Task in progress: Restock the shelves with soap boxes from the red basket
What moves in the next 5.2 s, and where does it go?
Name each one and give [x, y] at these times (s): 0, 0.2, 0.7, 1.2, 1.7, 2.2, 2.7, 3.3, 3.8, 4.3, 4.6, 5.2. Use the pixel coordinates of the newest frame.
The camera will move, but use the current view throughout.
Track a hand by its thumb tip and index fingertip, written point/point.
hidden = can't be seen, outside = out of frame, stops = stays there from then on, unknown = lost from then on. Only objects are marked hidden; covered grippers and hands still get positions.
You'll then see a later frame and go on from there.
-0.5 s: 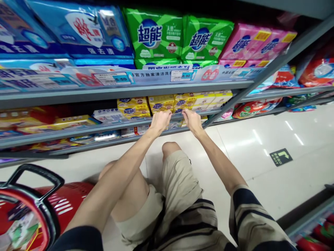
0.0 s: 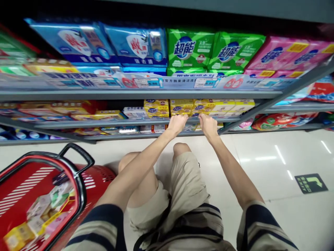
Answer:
left hand: [188, 119]/[186, 119] [183, 128]/[183, 124] [149, 123]/[150, 117] [149, 120]/[149, 117] [149, 119]/[149, 119] [149, 113]/[144, 107] [152, 115]/[149, 112] [150, 120]/[150, 116] [151, 119]/[152, 116] unknown
right hand: [200, 118]/[199, 117] [193, 121]/[193, 118] [164, 121]/[163, 116] [164, 118]/[164, 117] [164, 118]/[164, 117] [166, 114]/[165, 103] [166, 112]/[165, 104] [166, 112]/[165, 103] [167, 112]/[166, 102] [165, 113]/[163, 103] [165, 114]/[163, 103] [181, 109]/[182, 102]

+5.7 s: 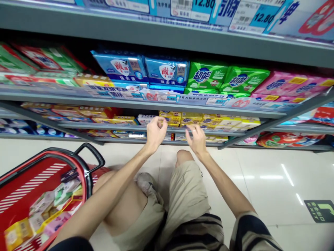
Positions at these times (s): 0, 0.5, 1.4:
right hand: [186, 130]/[185, 124] [174, 134]/[177, 125] [195, 127]/[195, 119]

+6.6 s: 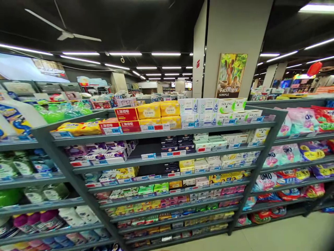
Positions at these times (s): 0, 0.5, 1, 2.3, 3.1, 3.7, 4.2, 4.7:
red soap box: hidden hidden [96, 199] [101, 113] stops

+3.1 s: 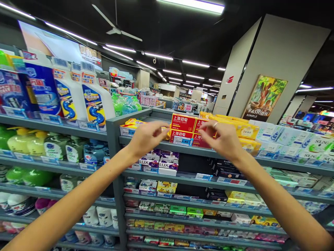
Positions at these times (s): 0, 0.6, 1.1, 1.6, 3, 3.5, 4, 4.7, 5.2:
left hand: [169, 128]/[170, 125] [175, 136]/[175, 136] [174, 126]/[171, 117] [175, 129]/[176, 124] unknown
right hand: [200, 130]/[199, 127] [194, 140]/[194, 142] [206, 127]/[204, 117] [206, 128]/[204, 118] outside outside outside outside outside

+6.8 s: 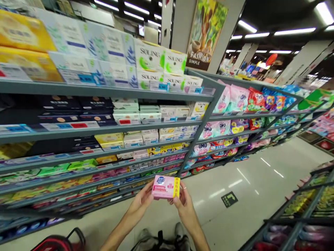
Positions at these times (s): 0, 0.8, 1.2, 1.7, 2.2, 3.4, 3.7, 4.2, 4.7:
pink soap pack with yellow stripe: [166, 187] [201, 193] [185, 204] outside outside [80, 240] [70, 220] [109, 190] [117, 179]
right hand: [174, 198]/[176, 181] [212, 193]/[199, 178] [194, 205]/[187, 188] [151, 250]/[154, 227] outside/[148, 239] [99, 231]/[101, 216] [88, 218]/[98, 210] [116, 192]/[121, 188] [122, 182]/[124, 177]

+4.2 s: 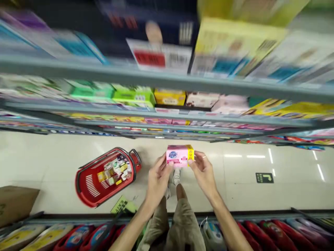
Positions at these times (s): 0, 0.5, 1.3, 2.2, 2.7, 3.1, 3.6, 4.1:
pink soap pack with yellow stripe: [180, 156] [183, 137] [182, 127] [182, 125] stops
left hand: [174, 163]/[172, 153] [178, 143]/[177, 133] [175, 137]/[174, 126] [172, 131]/[173, 125] [172, 128]/[173, 126] stops
right hand: [189, 162]/[191, 155] [188, 142]/[189, 135] [187, 135]/[188, 128] [186, 132]/[189, 126] [186, 131]/[190, 128] [186, 133]/[189, 128] [187, 131]/[190, 128] [189, 129]/[190, 129]

